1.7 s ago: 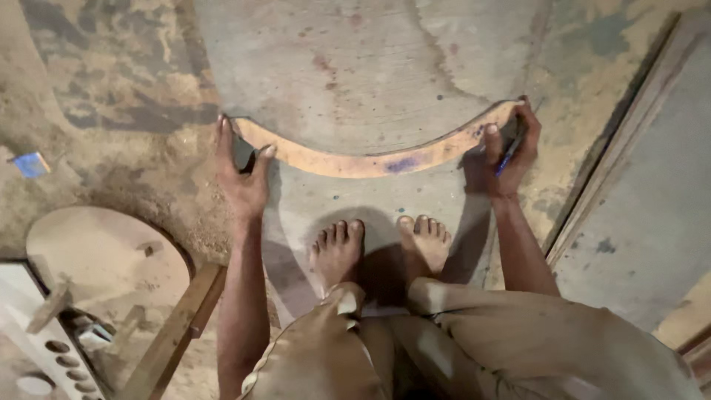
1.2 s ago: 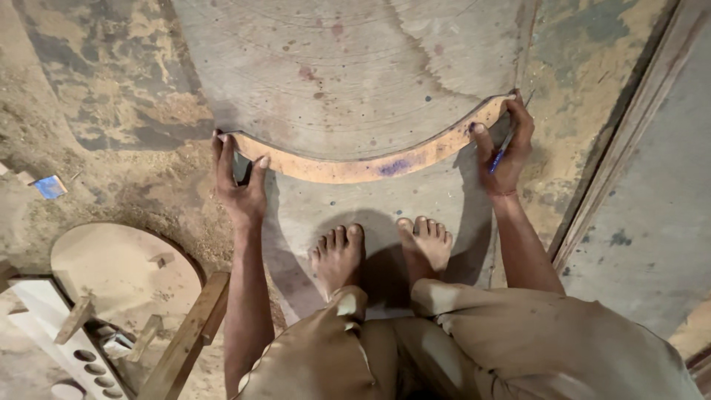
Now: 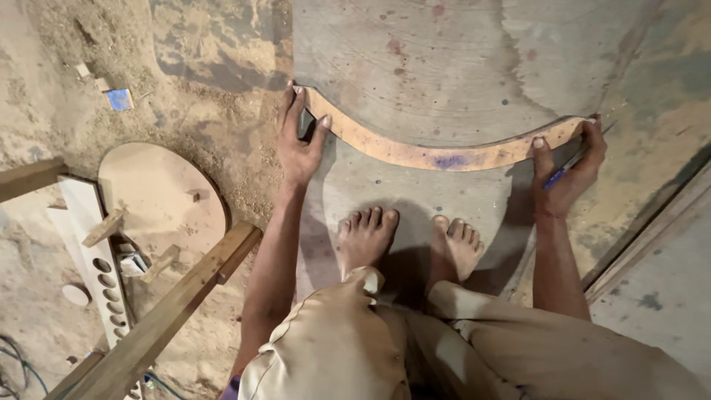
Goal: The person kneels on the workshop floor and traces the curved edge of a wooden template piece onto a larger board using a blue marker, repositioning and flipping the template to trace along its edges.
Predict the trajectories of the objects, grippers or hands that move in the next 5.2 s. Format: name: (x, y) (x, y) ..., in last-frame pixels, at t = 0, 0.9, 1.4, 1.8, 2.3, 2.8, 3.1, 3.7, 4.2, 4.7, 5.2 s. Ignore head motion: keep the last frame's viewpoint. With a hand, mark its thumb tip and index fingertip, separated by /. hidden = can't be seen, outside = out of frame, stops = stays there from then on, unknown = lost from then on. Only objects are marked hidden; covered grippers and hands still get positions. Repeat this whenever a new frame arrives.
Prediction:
blue marker pen: (563, 169) (564, 169) (564, 169) (565, 171) (438, 103) (311, 67) (353, 82) (452, 138) (594, 95) (633, 82) (625, 180)
left hand: (327, 119)/(302, 91) (327, 121)/(300, 91) (445, 189)/(434, 151) (460, 209)/(458, 157) (452, 213)/(457, 161) (448, 218)/(450, 165) (449, 217)/(452, 166) (442, 217)/(454, 163) (448, 211)/(461, 159) (450, 210)/(461, 160) (448, 219)/(462, 162)
right hand: (539, 140)/(590, 122) (539, 142)/(590, 124) (540, 141)/(590, 124) (543, 142)/(590, 126) (412, 99)/(404, 90) (297, 81)/(295, 76) (331, 96)/(329, 95) (438, 148)/(437, 143) (568, 118)/(559, 117) (587, 111)/(579, 104) (588, 148)/(584, 139)

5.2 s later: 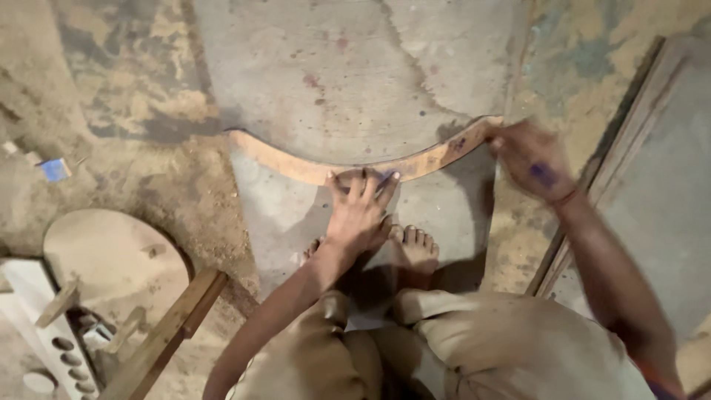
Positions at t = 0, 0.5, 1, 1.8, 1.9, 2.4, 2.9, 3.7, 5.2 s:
curved wooden template: (367, 176) (365, 175) (367, 174) (365, 175) (365, 171) (366, 179) (368, 181) (370, 179) (367, 205)
blue marker pen: (533, 167) (452, 197) (346, 243) (255, 194) (282, 207) (471, 191) (533, 148) (511, 167) (492, 191)
left hand: (393, 229)/(394, 174) (386, 183)/(384, 172) (406, 175)/(388, 160) (401, 176)/(386, 164) (397, 178)/(384, 165) (391, 172)/(393, 165) (384, 167)/(410, 171) (331, 164)/(339, 139) (281, 197)/(227, 171)
right hand: (497, 143)/(493, 137) (436, 184)/(435, 163) (333, 229)/(322, 215) (262, 184)/(255, 171) (287, 199)/(281, 189) (455, 186)/(453, 173) (516, 125)/(517, 122) (511, 141)/(523, 128) (480, 167)/(501, 147)

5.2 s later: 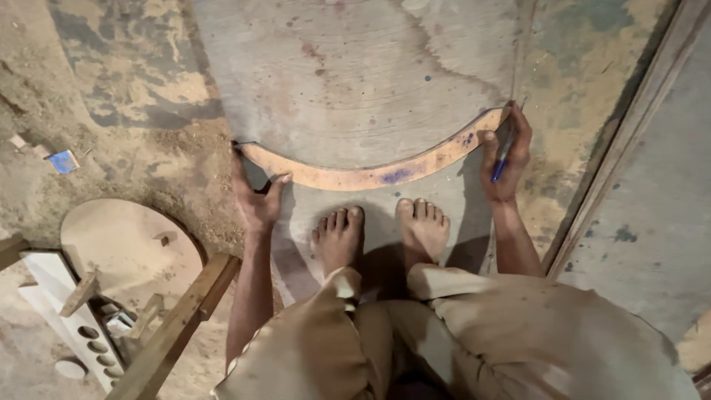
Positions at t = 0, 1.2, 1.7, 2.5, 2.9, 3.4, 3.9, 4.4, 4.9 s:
blue marker pen: (504, 156) (498, 155) (502, 152) (499, 151) (499, 151) (452, 164) (250, 119) (308, 151) (425, 146)
left hand: (287, 176)/(231, 151) (293, 172)/(234, 142) (288, 171)/(233, 141) (277, 167)/(231, 144) (387, 209)/(383, 176) (386, 217)/(381, 183) (395, 216)/(395, 191) (393, 219)/(391, 190) (392, 218)/(386, 177)
right hand: (491, 130)/(513, 108) (485, 132)/(509, 110) (486, 130)/(511, 109) (470, 133)/(510, 108) (471, 135)/(509, 109) (427, 133)/(422, 112) (238, 135)/(233, 133) (297, 157)/(291, 154) (421, 155)/(419, 152)

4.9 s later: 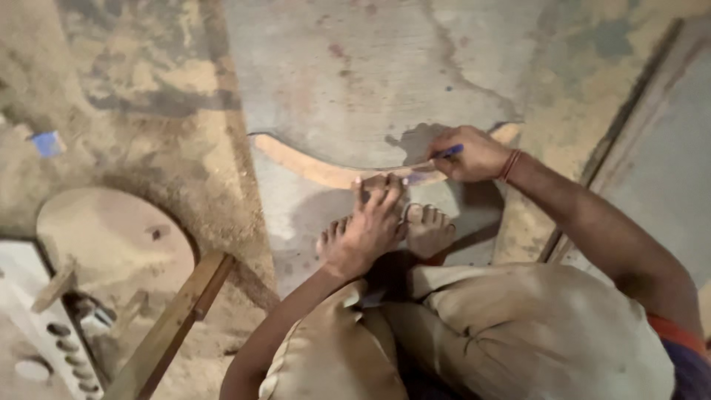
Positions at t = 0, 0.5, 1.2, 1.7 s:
blue marker pen: (443, 154) (539, 97) (508, 211) (356, 246)
left hand: (404, 223)/(402, 183) (410, 225)/(406, 182) (388, 206)/(400, 184) (406, 184)/(404, 172)
right hand: (439, 163)/(436, 160) (517, 118)/(511, 114) (489, 180)/(478, 181) (344, 227)/(339, 214)

